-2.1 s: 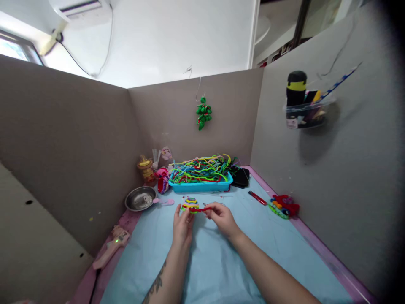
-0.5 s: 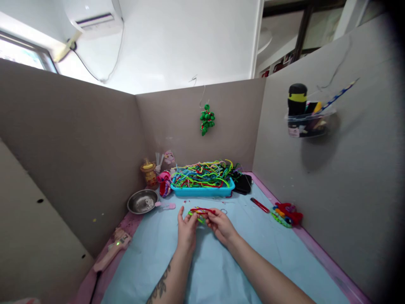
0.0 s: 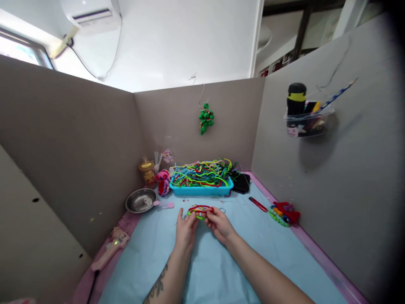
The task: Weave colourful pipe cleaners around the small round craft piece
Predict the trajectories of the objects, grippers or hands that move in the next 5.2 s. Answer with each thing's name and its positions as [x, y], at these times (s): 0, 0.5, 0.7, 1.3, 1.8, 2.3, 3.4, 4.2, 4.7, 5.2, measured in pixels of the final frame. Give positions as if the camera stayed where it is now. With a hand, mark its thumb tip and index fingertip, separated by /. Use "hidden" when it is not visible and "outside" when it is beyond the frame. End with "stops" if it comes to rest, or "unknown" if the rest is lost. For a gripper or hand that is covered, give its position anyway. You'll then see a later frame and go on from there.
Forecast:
red pipe cleaner: [202, 208] [202, 214] [206, 211] [205, 208] [205, 212] [205, 205] [217, 208] [219, 223] [224, 222] [228, 217]
left hand: [195, 212]/[182, 208] [196, 212]/[180, 206] [198, 212]/[182, 205] [203, 219]/[187, 204] [206, 223]/[195, 207] [206, 219]/[192, 202] [204, 218]/[191, 203] [205, 218]/[195, 208] [205, 218]/[192, 205] [206, 218]/[196, 206]
right hand: [206, 212]/[206, 212] [204, 216]/[204, 212] [207, 213]/[206, 215] [206, 216]/[202, 212] [207, 213]/[203, 214] [207, 190]/[205, 192] [208, 217]/[203, 215] [206, 220]/[201, 218] [203, 220]/[199, 214] [210, 214]/[207, 214]

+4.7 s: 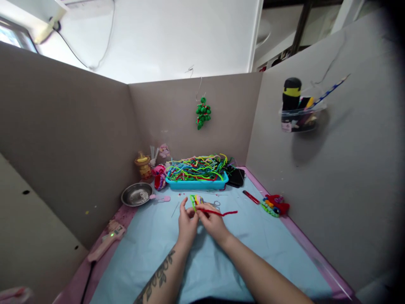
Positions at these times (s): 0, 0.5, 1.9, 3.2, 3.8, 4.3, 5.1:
round multicoloured woven craft piece: [196, 202] [197, 204] [194, 204] [195, 204] [188, 201] [186, 201] [192, 201]
red pipe cleaner: [218, 214] [222, 209] [218, 200] [212, 199] [204, 210] [201, 207] [200, 204]
left hand: [200, 210]/[187, 198] [201, 211]/[192, 199] [194, 208]/[192, 204] [193, 205]/[185, 200] [190, 205]/[175, 198] [187, 205]/[174, 199] [193, 208]/[187, 200]
right hand: [198, 212]/[195, 207] [205, 206]/[202, 207] [202, 207]/[206, 208] [201, 207]/[204, 209] [210, 207]/[210, 197] [208, 207]/[205, 209] [205, 207]/[205, 207]

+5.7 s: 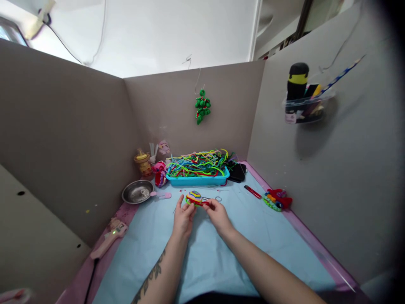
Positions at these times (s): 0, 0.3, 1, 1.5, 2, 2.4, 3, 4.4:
red pipe cleaner: [199, 203] [198, 204] [195, 200] [207, 212] [199, 203] [203, 205] [209, 205] [208, 220]
left hand: [194, 204]/[184, 195] [198, 204]/[186, 195] [198, 204]/[186, 194] [205, 210]/[196, 195] [200, 206]/[190, 195] [198, 204]/[187, 195] [201, 206]/[189, 194] [193, 204]/[183, 197]
right hand: [203, 205]/[205, 207] [204, 206]/[202, 205] [200, 205]/[201, 208] [203, 203]/[201, 205] [206, 203]/[205, 197] [202, 208]/[198, 207] [202, 210]/[198, 211] [200, 221]/[199, 225]

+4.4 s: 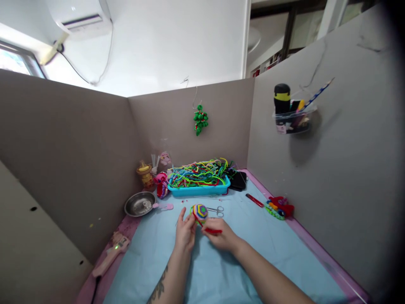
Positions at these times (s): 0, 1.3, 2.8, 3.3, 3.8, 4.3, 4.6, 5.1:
round multicoloured woven craft piece: [199, 213] [201, 209] [198, 212] [200, 215] [197, 210] [192, 190] [193, 177] [195, 171]
red pipe cleaner: [211, 231] [201, 215] [202, 217] [202, 222] [199, 216] [192, 193] [195, 177] [194, 174]
left hand: [195, 215]/[186, 207] [201, 216]/[194, 212] [197, 215]/[193, 211] [194, 214]/[190, 209] [203, 216]/[187, 205] [197, 193]/[183, 183] [198, 178]/[187, 173] [197, 172]/[188, 171]
right hand: [203, 232]/[202, 236] [206, 219]/[204, 222] [205, 216]/[205, 217] [206, 217]/[208, 220] [204, 214]/[205, 219] [198, 195]/[200, 198] [199, 181]/[201, 182] [201, 178]/[200, 179]

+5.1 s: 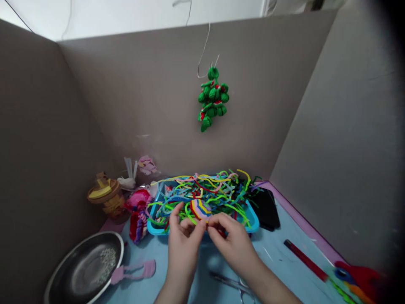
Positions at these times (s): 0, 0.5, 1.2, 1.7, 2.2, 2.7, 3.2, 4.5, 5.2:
round multicoloured woven craft piece: [199, 210] [192, 206] [200, 216] [202, 216] [199, 212] [203, 216] [205, 219] [211, 214] [204, 210]
red pipe cleaner: [196, 215] [201, 227] [208, 217] [207, 212] [206, 209] [207, 222] [213, 228] [208, 220] [203, 220]
left hand: [205, 220]/[184, 205] [191, 212]/[174, 202] [201, 219]/[184, 204] [204, 223]/[183, 202] [202, 222]/[177, 201] [206, 227]/[185, 201] [214, 233]/[194, 205] [212, 226]/[195, 206] [206, 222]/[187, 206]
right hand: [211, 228]/[209, 232] [210, 237]/[206, 238] [216, 224]/[216, 227] [213, 224]/[215, 227] [216, 223]/[219, 233] [216, 229]/[210, 222] [215, 229]/[209, 222] [220, 234]/[210, 229] [217, 237]/[204, 235]

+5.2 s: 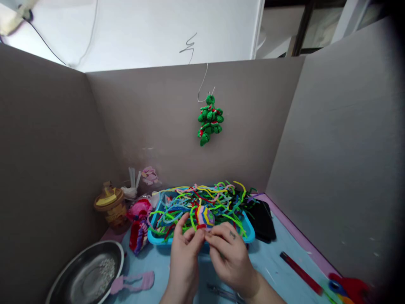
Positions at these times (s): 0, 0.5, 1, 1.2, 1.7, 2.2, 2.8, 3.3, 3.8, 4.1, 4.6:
round multicoloured woven craft piece: [202, 217] [213, 232] [205, 222] [205, 224] [201, 219] [198, 220] [200, 220] [202, 218] [199, 218] [200, 217] [197, 218]
red pipe cleaner: [201, 226] [218, 228] [218, 237] [208, 253] [213, 240] [191, 223] [199, 228] [203, 230] [201, 227] [202, 228] [206, 233]
left hand: [204, 228]/[187, 214] [217, 241]/[203, 220] [203, 227]/[190, 216] [200, 226]/[188, 215] [203, 235]/[196, 223] [203, 227]/[198, 220] [208, 232]/[203, 220] [203, 228]/[200, 224] [200, 225]/[200, 221] [207, 231]/[202, 226] [201, 227]/[196, 221]
right hand: [213, 242]/[202, 239] [223, 224]/[218, 226] [223, 239]/[221, 243] [215, 249]/[214, 257] [211, 237]/[209, 238] [207, 237]/[203, 239] [213, 231]/[211, 238] [215, 227]/[212, 233] [210, 229]/[206, 233] [213, 229]/[211, 233] [211, 233]/[209, 236]

